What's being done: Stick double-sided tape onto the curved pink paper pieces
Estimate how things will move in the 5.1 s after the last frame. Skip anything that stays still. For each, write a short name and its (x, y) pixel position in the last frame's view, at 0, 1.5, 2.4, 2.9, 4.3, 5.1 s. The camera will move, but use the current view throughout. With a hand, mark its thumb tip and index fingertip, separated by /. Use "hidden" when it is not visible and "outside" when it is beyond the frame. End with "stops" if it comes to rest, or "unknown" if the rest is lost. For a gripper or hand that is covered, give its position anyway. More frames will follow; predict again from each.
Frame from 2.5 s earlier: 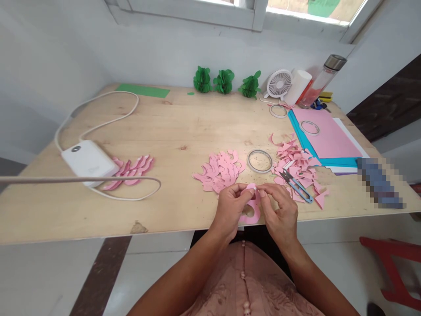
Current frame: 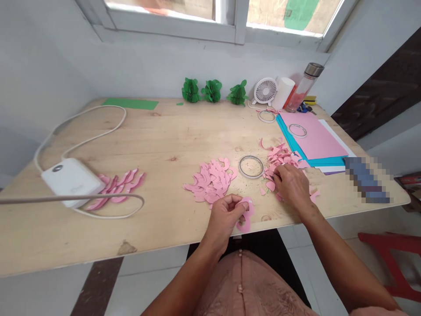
curved pink paper pieces: (246, 215) (245, 211) (240, 204) (240, 206) (240, 192) (235, 191)
left hand: (252, 204)/(246, 207) (250, 198)/(245, 201) (243, 194)/(240, 196) (243, 195)/(239, 197) (245, 196)/(245, 193) (242, 193)/(241, 193)
right hand: (277, 174)/(277, 178) (261, 194)/(261, 195) (254, 205)/(253, 200) (256, 203)/(258, 196) (250, 201)/(249, 205) (255, 208)/(256, 185)

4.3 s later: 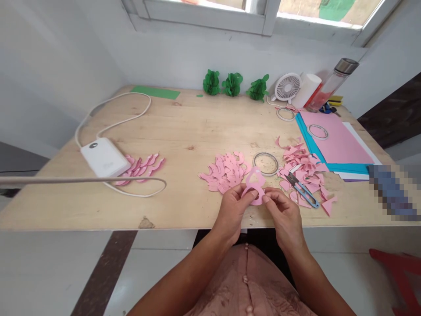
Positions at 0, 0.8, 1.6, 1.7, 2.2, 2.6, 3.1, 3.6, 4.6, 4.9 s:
right hand: (264, 197)/(262, 201) (269, 205)/(272, 182) (265, 209)/(267, 187) (266, 209)/(270, 187) (265, 207)/(267, 185) (265, 207)/(266, 186) (266, 209)/(268, 187) (268, 198)/(265, 192) (263, 192)/(261, 194) (262, 193)/(261, 195)

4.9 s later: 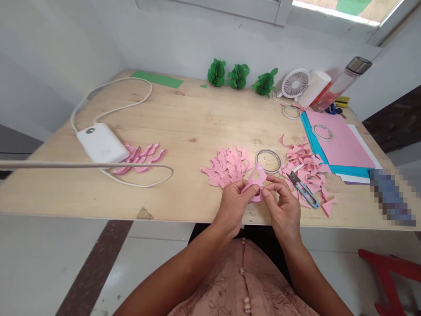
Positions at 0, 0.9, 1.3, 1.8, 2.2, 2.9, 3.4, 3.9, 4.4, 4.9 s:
curved pink paper pieces: (257, 183) (258, 186) (259, 186) (260, 187) (260, 187) (260, 186) (260, 186) (259, 187) (268, 189) (267, 192)
left hand: (262, 186)/(261, 187) (263, 188)/(261, 191) (263, 189)/(261, 191) (264, 192)/(262, 192) (265, 192)/(260, 191) (263, 190)/(258, 187) (264, 191)/(258, 187) (261, 192)/(255, 186) (264, 192)/(263, 187) (264, 192)/(260, 197)

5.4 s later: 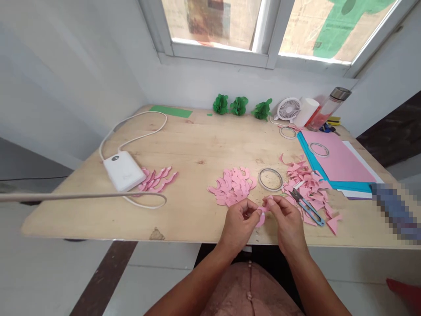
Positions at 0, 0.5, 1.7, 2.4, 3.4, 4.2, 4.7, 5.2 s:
curved pink paper pieces: (262, 212) (256, 213) hidden hidden (169, 184) stops
blue thread snips: (307, 207) (307, 207) (307, 207) (304, 202) (306, 206) (310, 207) (312, 195) (314, 195)
thin roll of double-sided tape: (270, 179) (270, 179) (270, 179) (270, 179) (270, 179) (276, 174) (282, 192) (283, 197)
left hand: (264, 212)/(261, 217) (259, 223)/(257, 225) (172, 187)/(173, 191) (189, 189)/(191, 187) (236, 198)/(240, 197) (274, 188)/(276, 189) (281, 208)/(281, 212) (280, 212)/(282, 216)
right hand: (270, 200)/(265, 203) (263, 198)/(263, 201) (271, 207)/(270, 198) (302, 204)/(303, 199) (305, 201)/(300, 206) (310, 198)/(307, 199) (303, 190)/(302, 193) (302, 189)/(303, 198)

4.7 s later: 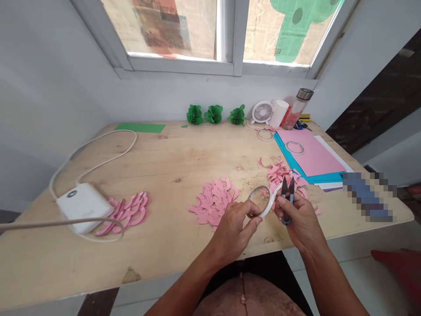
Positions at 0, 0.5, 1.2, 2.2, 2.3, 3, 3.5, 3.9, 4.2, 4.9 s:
blue thread snips: (287, 200) (288, 201) (286, 200) (272, 220) (271, 221) (272, 223) (269, 225) (268, 226) (273, 217) (273, 225)
thin roll of double-sided tape: (259, 202) (260, 207) (248, 226) (236, 227) (235, 227) (234, 228) (236, 223) (236, 228) (237, 231) (241, 248)
left hand: (259, 219)/(260, 224) (259, 224)/(261, 228) (253, 223)/(264, 217) (241, 224)/(250, 219) (241, 223)/(250, 218) (240, 223)/(247, 220) (245, 224)/(244, 230) (252, 223)/(245, 232) (252, 226)/(247, 231) (254, 229)/(252, 221)
right hand: (278, 197)/(278, 199) (276, 197)/(280, 204) (275, 197)/(271, 202) (274, 206)/(258, 217) (274, 207)/(258, 218) (273, 209)/(256, 218) (269, 213)/(254, 221) (268, 214)/(253, 223) (271, 211)/(259, 211) (256, 221)/(259, 229)

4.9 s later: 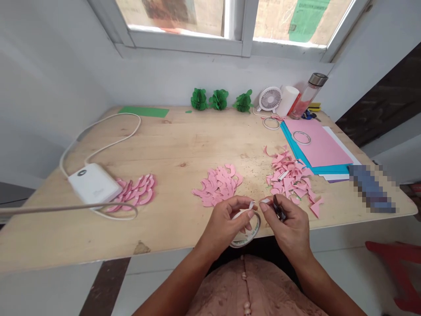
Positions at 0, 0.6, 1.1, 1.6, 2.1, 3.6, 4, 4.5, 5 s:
blue thread snips: (278, 209) (281, 208) (282, 209) (276, 206) (271, 205) (269, 205) (269, 205) (267, 204) (263, 206)
thin roll of double-sided tape: (245, 228) (239, 219) (243, 222) (245, 221) (241, 215) (248, 215) stops
left hand: (259, 212)/(256, 205) (257, 208)/(257, 210) (258, 208)/(259, 208) (257, 206)/(257, 211) (252, 200)/(250, 205) (256, 207)/(255, 212) (256, 208)/(254, 212) (255, 208)/(254, 214) (254, 202)/(250, 205)
right hand: (261, 205)/(262, 212) (260, 205)/(261, 212) (263, 206)/(262, 211) (262, 204)/(260, 210) (274, 197)/(256, 199) (269, 205)/(259, 218) (268, 205)/(255, 214) (266, 205)/(258, 215) (261, 209)/(254, 216)

